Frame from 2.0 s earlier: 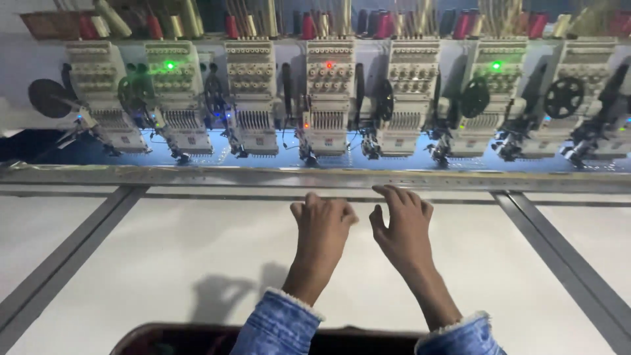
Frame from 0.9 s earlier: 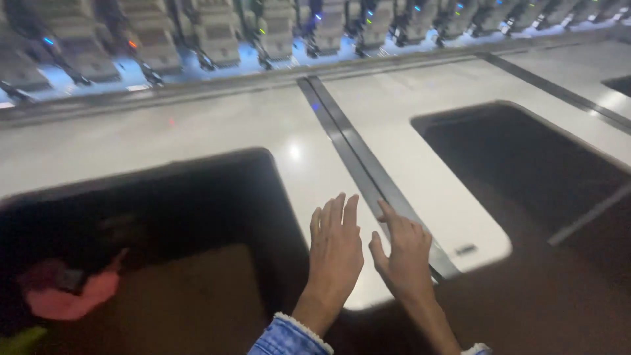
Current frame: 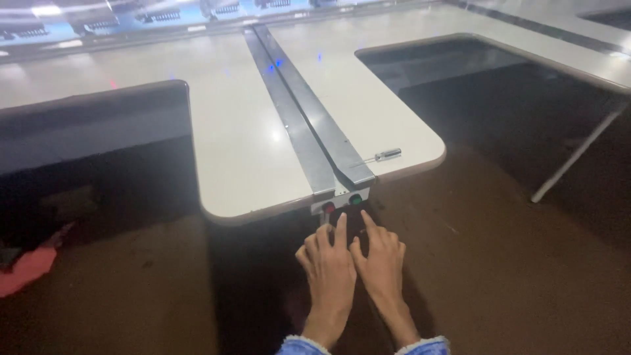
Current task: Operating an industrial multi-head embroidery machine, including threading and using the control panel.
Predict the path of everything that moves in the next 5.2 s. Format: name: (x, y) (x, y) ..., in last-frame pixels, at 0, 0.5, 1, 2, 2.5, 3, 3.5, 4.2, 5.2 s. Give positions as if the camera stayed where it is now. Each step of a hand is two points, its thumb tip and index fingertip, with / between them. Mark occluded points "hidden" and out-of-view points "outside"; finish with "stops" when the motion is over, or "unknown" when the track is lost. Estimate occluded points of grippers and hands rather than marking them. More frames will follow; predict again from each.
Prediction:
left hand: (351, 245)/(343, 217) (340, 243)/(341, 222) (192, 100)/(166, 46) outside outside outside (74, 17)/(69, 7) (92, 23)/(90, 19) (74, 24)/(79, 18)
right hand: (357, 243)/(364, 214) (352, 230)/(360, 207) (255, 81)/(253, 63) outside outside outside/(48, 0) outside outside (94, 38)/(101, 40)

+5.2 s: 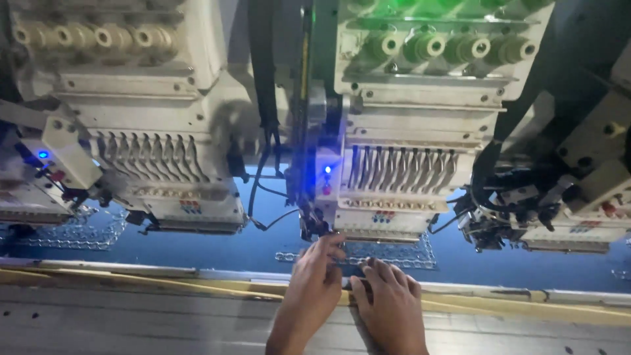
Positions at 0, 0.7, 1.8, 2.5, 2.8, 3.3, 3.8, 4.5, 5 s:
left hand: (333, 269)/(344, 241) (329, 299)/(341, 284) (334, 297)/(341, 287) (332, 296)/(340, 288) (331, 298)/(341, 289) (339, 301)/(355, 294) (367, 304)/(377, 285) (383, 296)/(385, 272) (382, 294)/(383, 270)
right hand: (354, 283)/(361, 270) (351, 282)/(352, 271) (348, 284)/(356, 277) (349, 288)/(357, 274) (351, 289)/(359, 275) (379, 286)/(384, 270) (403, 270)/(405, 252) (397, 255)/(406, 237) (393, 258)/(402, 242)

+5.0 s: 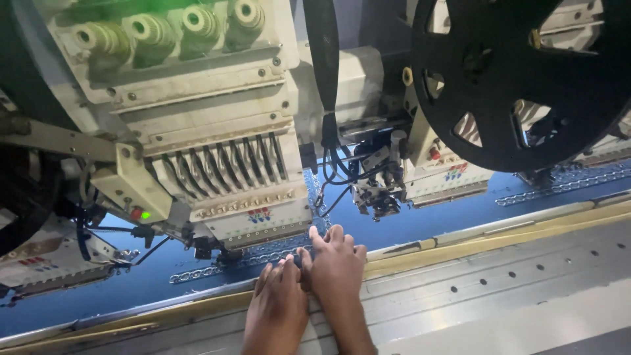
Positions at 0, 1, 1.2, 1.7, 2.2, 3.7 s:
left hand: (298, 292)/(297, 268) (295, 304)/(297, 275) (280, 311)/(285, 296) (229, 315)/(243, 314) (233, 314)/(245, 314) (226, 254)/(224, 223)
right hand: (303, 252)/(314, 232) (307, 279)/(306, 268) (302, 287)/(305, 285) (273, 276)/(274, 261) (272, 278)/(278, 278) (267, 293)/(282, 284)

